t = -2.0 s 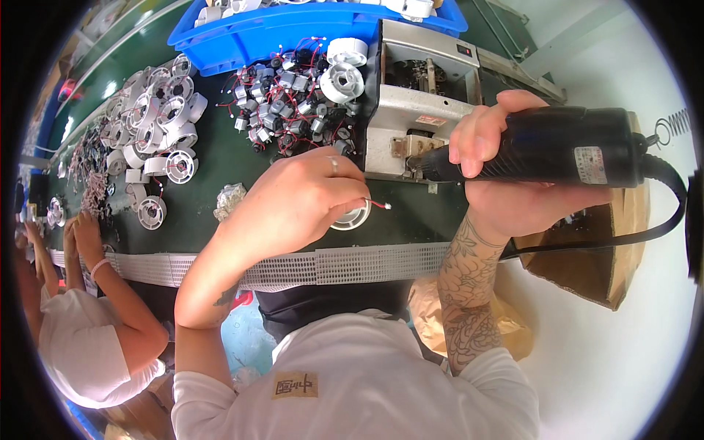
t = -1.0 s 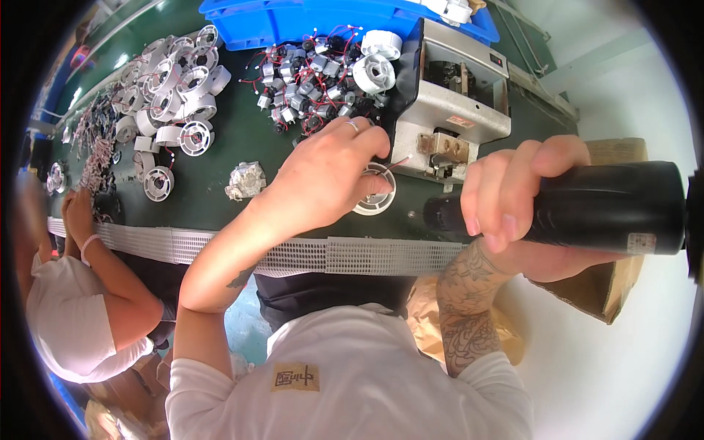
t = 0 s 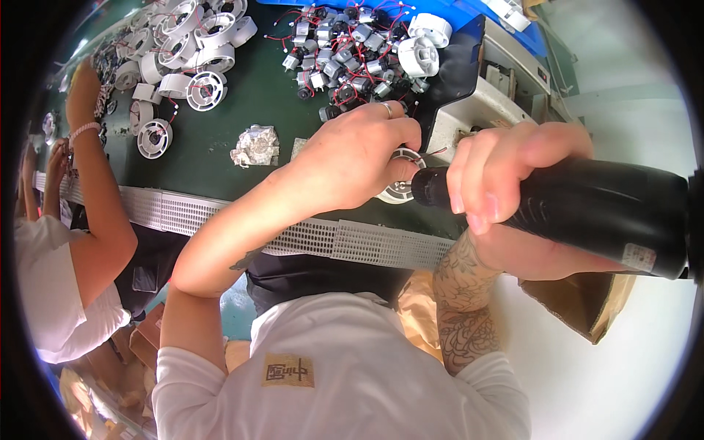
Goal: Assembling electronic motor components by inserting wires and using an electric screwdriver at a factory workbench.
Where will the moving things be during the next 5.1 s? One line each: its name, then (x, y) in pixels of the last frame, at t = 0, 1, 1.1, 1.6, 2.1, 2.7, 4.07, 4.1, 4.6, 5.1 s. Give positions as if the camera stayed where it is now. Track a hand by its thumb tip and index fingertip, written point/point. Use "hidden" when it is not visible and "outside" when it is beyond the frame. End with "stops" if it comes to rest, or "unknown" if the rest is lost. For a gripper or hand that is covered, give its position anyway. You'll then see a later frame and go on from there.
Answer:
black electric screwdriver: (567, 209) (558, 187) (559, 189) (559, 185) (567, 193) (560, 197) (596, 208) (595, 207) (590, 198) (603, 228)
white round plastic housing: (399, 177) (138, 22) outside hidden hidden hidden hidden hidden hidden hidden
white round plastic housing: (418, 57) (418, 57) (418, 57) (412, 43) (395, 177) stops
left hand: (409, 170)/(409, 148) (152, 12)/(135, 20) outside (432, 51)/(421, 32) (413, 156)/(387, 136) (367, 148)/(368, 86) (396, 164)/(394, 154) (393, 165)/(391, 155) (400, 160)/(405, 137) (405, 168)/(409, 140)
right hand: (638, 256)/(556, 122) (605, 208)/(535, 165) (601, 206)/(531, 167) (598, 201)/(530, 164) (589, 201)/(530, 182) (596, 216)/(526, 182) (624, 291)/(603, 159) (624, 286)/(599, 154) (621, 271)/(596, 145) (654, 318)/(612, 121)

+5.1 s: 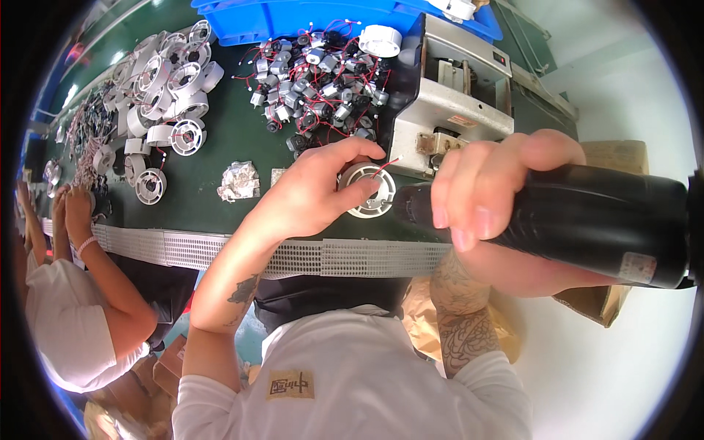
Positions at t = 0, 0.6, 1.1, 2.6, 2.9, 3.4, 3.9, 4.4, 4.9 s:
black electric screwdriver: (556, 218) (524, 211) (559, 210) (529, 178) (528, 174) (520, 171) (543, 177) (574, 178) (564, 176)
white round plastic housing: (380, 41) (380, 41) (380, 41) (367, 192) stops
small motor with red wires: hidden hidden hidden hidden hidden hidden (359, 162) (369, 186) (370, 189)
left hand: (374, 182)/(377, 155) (378, 185)/(381, 168) (373, 220)/(374, 160) (367, 190)/(365, 167) (375, 209)/(381, 161) (366, 61)/(360, 52) (386, 161)/(367, 159) (385, 174)/(383, 156) (377, 173)/(380, 135)
right hand: (647, 309)/(537, 90) (618, 269)/(504, 134) (639, 256)/(582, 131) (593, 200)/(477, 146) (592, 201)/(481, 138) (582, 191)/(467, 147) (607, 208)/(512, 150) (624, 247)/(562, 120) (620, 238)/(538, 120)

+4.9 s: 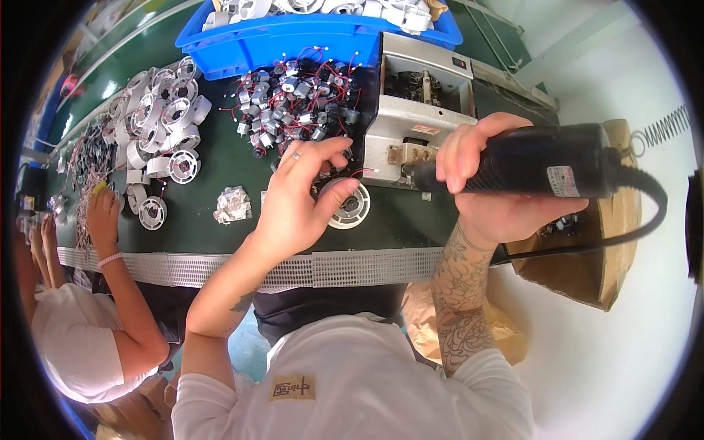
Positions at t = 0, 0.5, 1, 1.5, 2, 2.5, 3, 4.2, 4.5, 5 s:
black electric screwdriver: (519, 164) (515, 192) (493, 195) (457, 183) (485, 173) (473, 170) (448, 154) (482, 153) (498, 160) (531, 165)
white round plastic housing: (344, 203) (344, 203) (344, 203) (344, 203) (344, 203) (120, 102) hidden hidden hidden hidden
white round plastic housing: hidden hidden hidden hidden hidden hidden outside (344, 204) stops
small motor with red wires: (345, 202) (343, 204) (346, 203) (346, 205) (347, 200) (120, 103) hidden hidden hidden hidden
left hand: (352, 187)/(350, 152) (353, 202)/(351, 185) (352, 194)/(350, 172) (351, 194)/(352, 173) (353, 206)/(350, 169) (131, 92)/(106, 87) outside (336, 122)/(341, 117) (340, 140)/(334, 130) (363, 203)/(356, 189)
right hand: (594, 216)/(483, 115) (618, 237)/(472, 110) (610, 227)/(429, 99) (580, 238)/(389, 155) (597, 205)/(463, 106) (556, 184)/(432, 156) (522, 155)/(393, 144) (549, 162)/(433, 129) (565, 167)/(454, 130) (602, 231)/(515, 112)

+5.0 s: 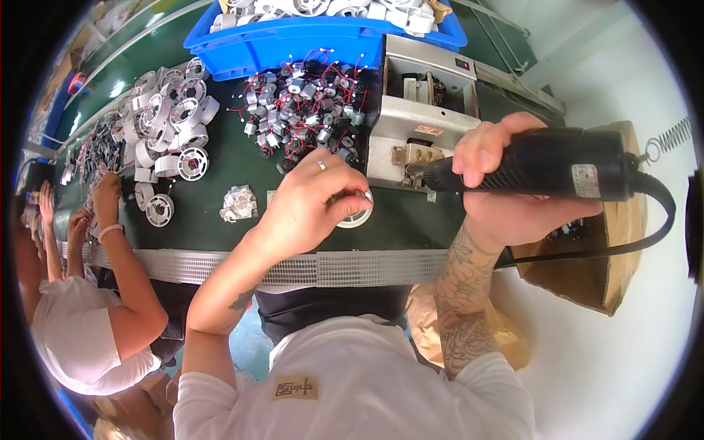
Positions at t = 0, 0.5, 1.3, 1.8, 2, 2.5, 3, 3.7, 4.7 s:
black electric screwdriver: (532, 165) (519, 165) (469, 181) (437, 189) (430, 190) (506, 166) (476, 157) (499, 165) (494, 168)
white round plastic housing: (351, 206) (351, 206) (351, 206) (351, 206) (351, 206) (135, 104) hidden hidden hidden
white round plastic housing: hidden hidden hidden hidden hidden hidden outside (349, 170) (350, 203)
small motor with red wires: (347, 199) (346, 200) (350, 202) (352, 202) (346, 202) (134, 105) hidden hidden hidden
left hand: (367, 203)/(360, 190) (366, 202)/(346, 189) (364, 195)/(356, 177) (359, 196)/(359, 180) (357, 193)/(358, 179) (121, 94)/(116, 99) (308, 0)/outside (329, 190)/(352, 166) (297, 174)/(282, 156)
right hand: (605, 232)/(514, 111) (595, 222)/(498, 109) (596, 226)/(408, 106) (561, 228)/(362, 175) (544, 228)/(343, 168) (589, 187)/(485, 121) (546, 165)/(431, 133) (574, 182)/(465, 136) (568, 183)/(453, 138)

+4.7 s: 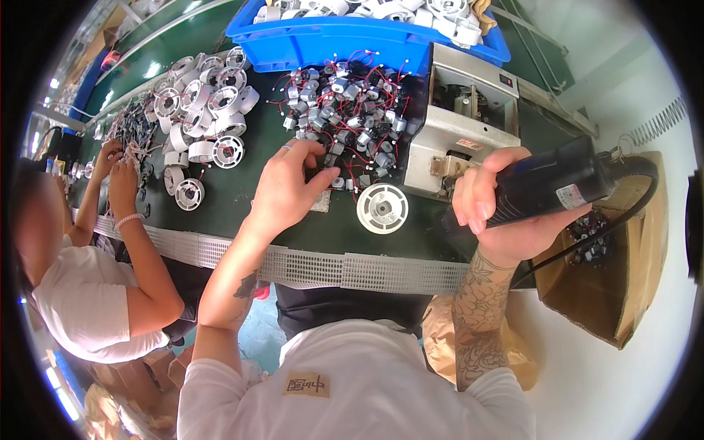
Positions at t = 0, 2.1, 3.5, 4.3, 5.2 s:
black electric screwdriver: (530, 190) (555, 188) (506, 201) (551, 196) (511, 170)
white round plastic housing: (382, 208) (382, 208) (382, 208) (239, 153) hidden
small motor with red wires: hidden (381, 180) (383, 210) (238, 153) hidden
left hand: (332, 174)/(319, 154) (382, 181)/(384, 171) (381, 204)/(364, 197) (209, 116)/(215, 118) outside
right hand: (598, 212)/(495, 157) (617, 266)/(544, 125) (608, 270)/(434, 148) (630, 234)/(539, 140) (577, 191)/(475, 140)

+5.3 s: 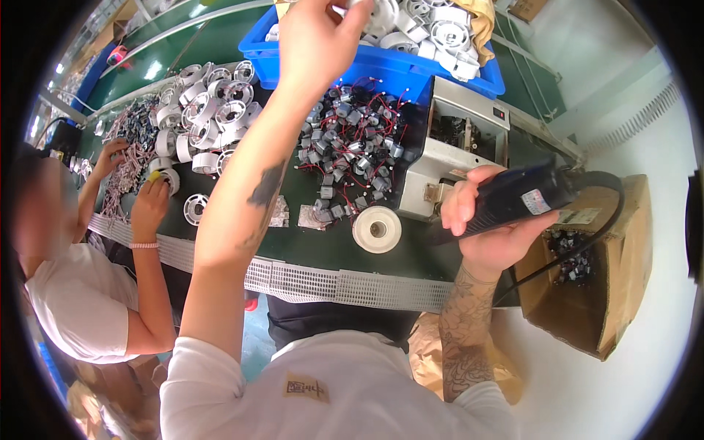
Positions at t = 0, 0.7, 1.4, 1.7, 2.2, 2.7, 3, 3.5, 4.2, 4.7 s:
black electric screwdriver: (505, 202) (514, 208) (513, 204) (515, 204) (544, 211) (538, 210) (535, 245) (487, 235) (544, 232) (516, 218)
white round plastic housing: (377, 16) (378, 230) (378, 230) (378, 230) (378, 230) (378, 230) (378, 230) (378, 230) (224, 142) hidden
small motor with red wires: hidden hidden hidden (338, 172) (377, 227) (376, 230) (378, 228) (379, 230) (221, 145) hidden
left hand: (374, 16)/(358, 4) (333, 224)/(317, 202) (335, 156)/(332, 150) (373, 166)/(370, 161) (378, 215)/(384, 204) (375, 225)/(376, 208) (383, 225)/(382, 211) (386, 225)/(385, 211) (208, 134)/(208, 132) (287, 45)/(283, 15)
right hand: (562, 217)/(471, 171) (580, 240)/(487, 172) (575, 227)/(483, 167) (577, 229)/(488, 167) (608, 256)/(530, 161) (595, 274)/(527, 163) (606, 284)/(507, 179) (577, 266)/(429, 176) (616, 272)/(556, 181) (578, 238)/(492, 184)

